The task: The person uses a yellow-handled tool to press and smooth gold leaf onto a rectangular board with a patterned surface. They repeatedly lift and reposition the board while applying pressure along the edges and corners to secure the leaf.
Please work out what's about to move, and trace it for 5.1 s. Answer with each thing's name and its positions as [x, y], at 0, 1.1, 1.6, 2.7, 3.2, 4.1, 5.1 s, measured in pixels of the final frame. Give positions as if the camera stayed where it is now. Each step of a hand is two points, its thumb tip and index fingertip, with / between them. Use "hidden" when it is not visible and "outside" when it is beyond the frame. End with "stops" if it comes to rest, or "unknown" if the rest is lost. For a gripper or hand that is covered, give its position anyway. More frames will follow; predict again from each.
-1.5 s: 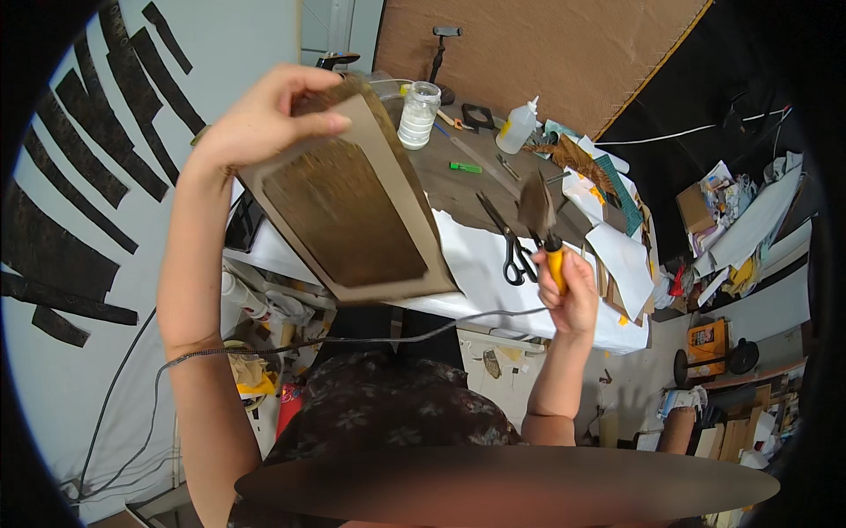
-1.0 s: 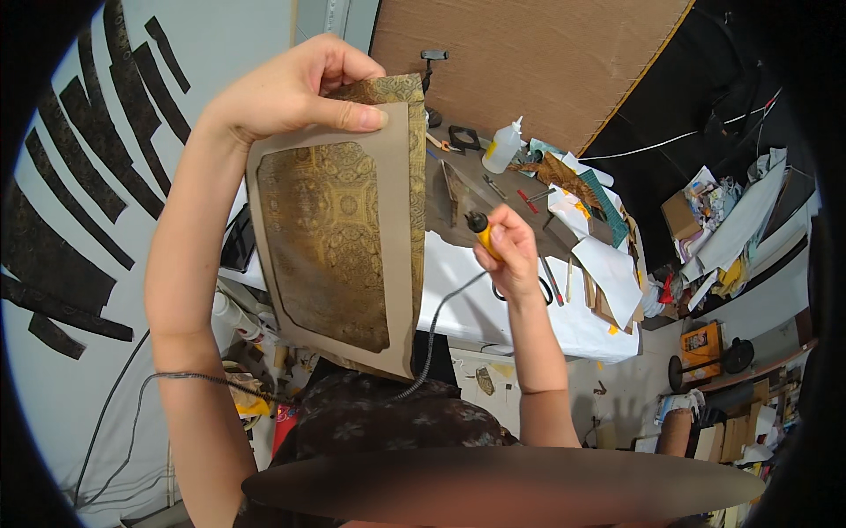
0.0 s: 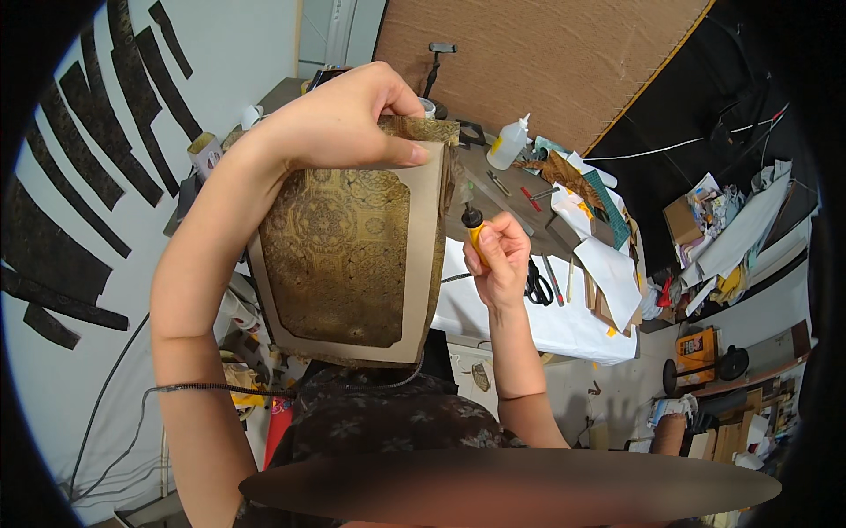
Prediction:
brocade-covered rectangular board: [348, 246] [336, 252] [327, 251] [376, 188] [370, 185] [365, 176] [367, 174]
yellow-handled mini iron: [472, 216] [452, 242] [454, 265] [481, 203] [489, 205] [456, 271] [482, 253]
left hand: [416, 158]/[392, 152] [402, 162]/[393, 156] [389, 159]/[381, 148] [375, 273]/[382, 269] [351, 273]/[362, 253] [386, 268]/[364, 233] [394, 290]/[378, 252]
right hand: [484, 229]/[483, 237] [466, 251]/[464, 254] [471, 276]/[465, 267] [424, 221]/[456, 216] [428, 220]/[462, 216] [461, 279]/[465, 271] [482, 264]/[470, 263]

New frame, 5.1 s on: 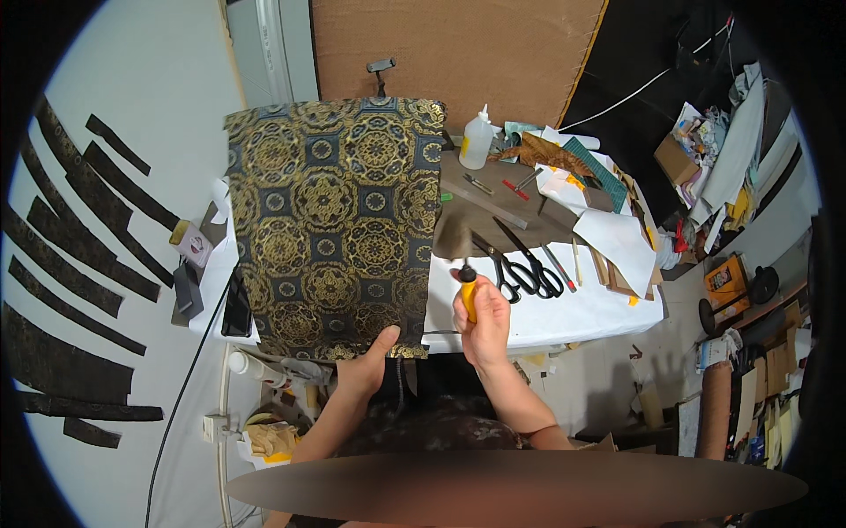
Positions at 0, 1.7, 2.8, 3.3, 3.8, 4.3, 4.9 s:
brocade-covered rectangular board: [333, 224] [318, 303] [298, 288] [303, 291] [334, 216] [374, 276] [387, 272]
yellow-handled mini iron: [467, 273] [457, 283] [430, 270] [416, 267] [555, 275] [450, 323] [435, 322]
left hand: [392, 331]/[367, 297] [309, 253]/[296, 226] [307, 255]/[289, 212] [307, 261]/[287, 223] [315, 305]/[340, 287] [337, 341]/[345, 324] [376, 334]/[370, 319]
right hand: [469, 285]/[457, 286] [469, 292]/[469, 282] [440, 281]/[439, 270] [430, 281]/[427, 269] [567, 285]/[560, 279] [459, 323]/[464, 318] [445, 320]/[450, 315]

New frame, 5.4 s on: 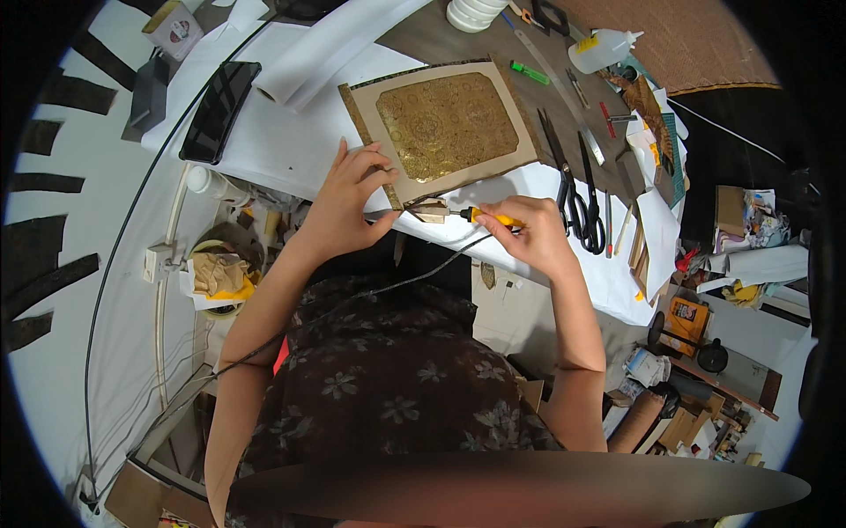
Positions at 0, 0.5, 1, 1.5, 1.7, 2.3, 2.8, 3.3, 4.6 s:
brocade-covered rectangular board: [442, 129] [442, 131] [441, 135] [445, 135] [443, 133] [444, 136] [434, 140] [435, 141] [428, 142]
yellow-handled mini iron: [471, 214] [467, 208] [480, 223] [475, 201] [471, 194] [450, 196] [511, 205] [476, 220] [530, 209]
left hand: [391, 212]/[396, 180] [387, 211]/[397, 181] [374, 192]/[382, 165] [375, 189]/[386, 162] [375, 186]/[384, 161] [372, 183]/[384, 164] [359, 170]/[364, 152] [390, 198]/[427, 168] [385, 196]/[419, 186]
right hand: [482, 219]/[488, 214] [479, 213]/[485, 207] [492, 228]/[498, 221] [486, 206]/[492, 202] [483, 199]/[488, 195] [462, 200]/[471, 199] [522, 210]/[523, 204] [486, 226]/[492, 222] [537, 217]/[538, 214]

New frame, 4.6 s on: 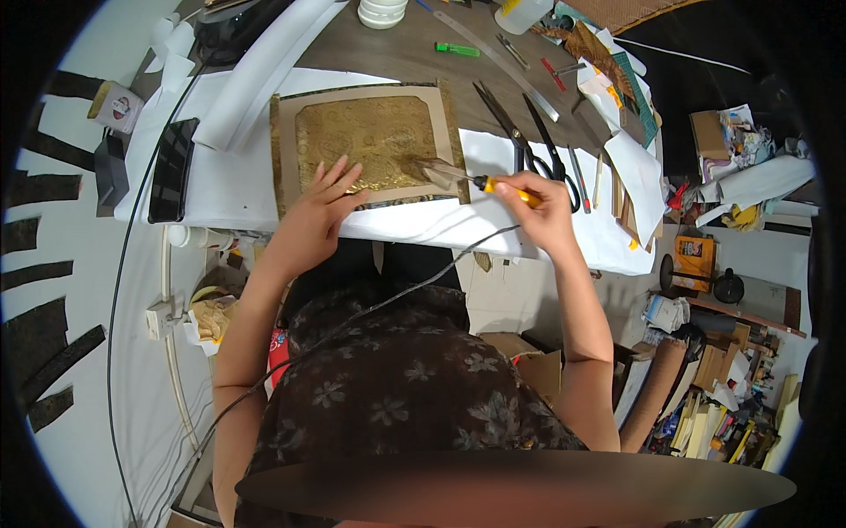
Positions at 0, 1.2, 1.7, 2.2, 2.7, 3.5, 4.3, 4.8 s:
brocade-covered rectangular board: [366, 147] [347, 150] [345, 151] [347, 151] [344, 148] [355, 152] [350, 160] [393, 129]
yellow-handled mini iron: [484, 183] [461, 225] [448, 208] [468, 210] [457, 188] [492, 168] [537, 214] [613, 187]
left hand: [339, 209]/[368, 191] [371, 209]/[390, 185] [366, 210]/[389, 190] [368, 204]/[389, 189] [369, 202]/[387, 189] [374, 210]/[386, 202] [391, 218]/[406, 214] [449, 8]/outside
right hand: [493, 189]/[494, 186] [472, 230]/[477, 224] [460, 213]/[467, 212] [481, 210]/[485, 208] [468, 188]/[474, 188] [505, 175]/[500, 173] [541, 230]/[534, 226] [608, 211]/[626, 197]

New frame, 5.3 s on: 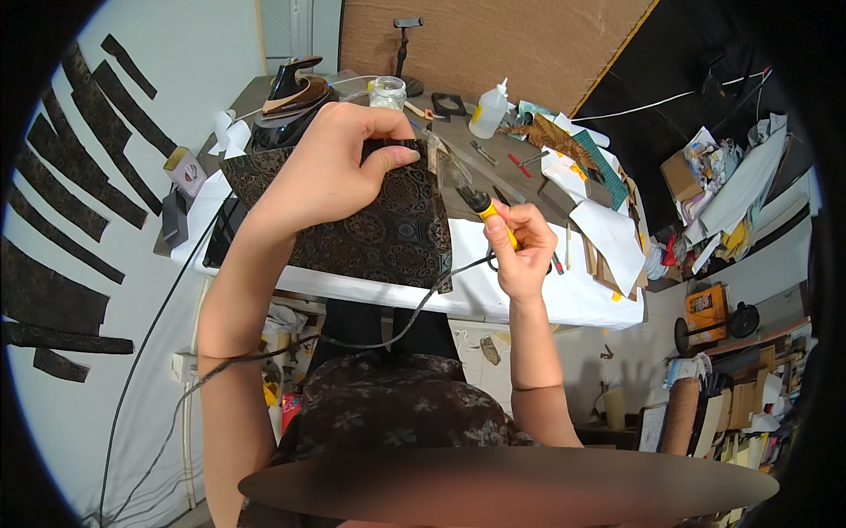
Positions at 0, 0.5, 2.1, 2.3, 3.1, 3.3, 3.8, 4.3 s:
brocade-covered rectangular board: [354, 222] [356, 222] [309, 175] [302, 178] [305, 162] [308, 161] [324, 169] [330, 165]
yellow-handled mini iron: [481, 202] [491, 206] [453, 215] [457, 215] [423, 270] [421, 269] [433, 260] [434, 256]
left hand: [396, 156]/[388, 150] [401, 153]/[390, 145] [373, 248]/[366, 227] [377, 225]/[355, 198] [374, 221]/[350, 192] [375, 223]/[350, 192] [371, 224]/[345, 186] [385, 224]/[358, 185]
right hand: [485, 220]/[489, 217] [503, 225]/[497, 220] [395, 235]/[428, 233] [434, 232]/[434, 237] [432, 280]/[434, 287] [433, 277]/[434, 289] [440, 274]/[444, 268] [439, 270]/[441, 270]

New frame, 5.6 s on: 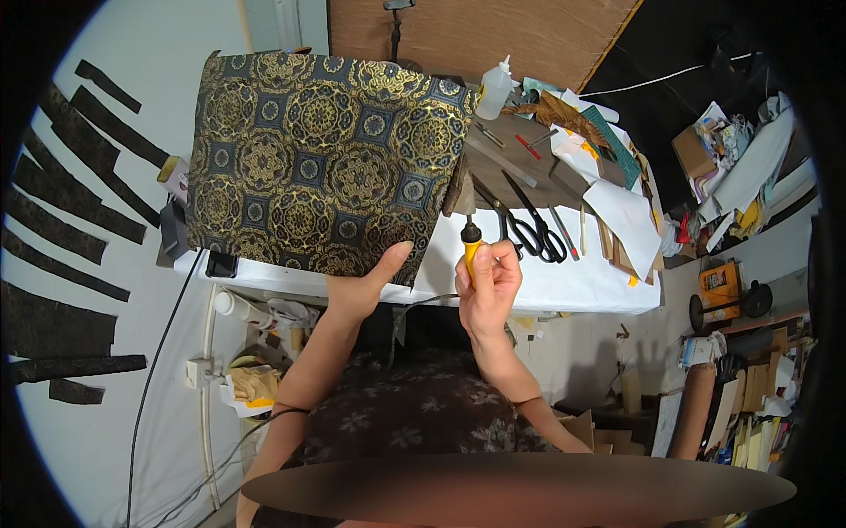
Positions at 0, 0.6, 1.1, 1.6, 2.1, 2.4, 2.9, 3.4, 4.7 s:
brocade-covered rectangular board: [324, 161] [320, 157] [339, 162] [365, 198] [432, 215] [418, 215] [357, 213] [368, 215] [359, 214]
yellow-handled mini iron: [471, 234] [477, 237] [558, 131] [497, 207] [517, 266] [533, 279] [476, 300] [465, 283] [463, 260]
left hand: [402, 246]/[381, 212] [400, 245]/[377, 208] [391, 262]/[366, 212] [336, 225]/[336, 187] [378, 239]/[366, 221] [373, 234]/[354, 217] [368, 285]/[367, 267] [402, 271]/[397, 266] [350, 280]/[346, 261]
right hand: [481, 250]/[478, 261] [490, 250]/[481, 256] [491, 169]/[529, 160] [439, 233]/[473, 214] [510, 283]/[501, 279] [541, 288]/[529, 292] [488, 303]/[496, 299] [473, 288]/[479, 285] [473, 261]/[481, 260]

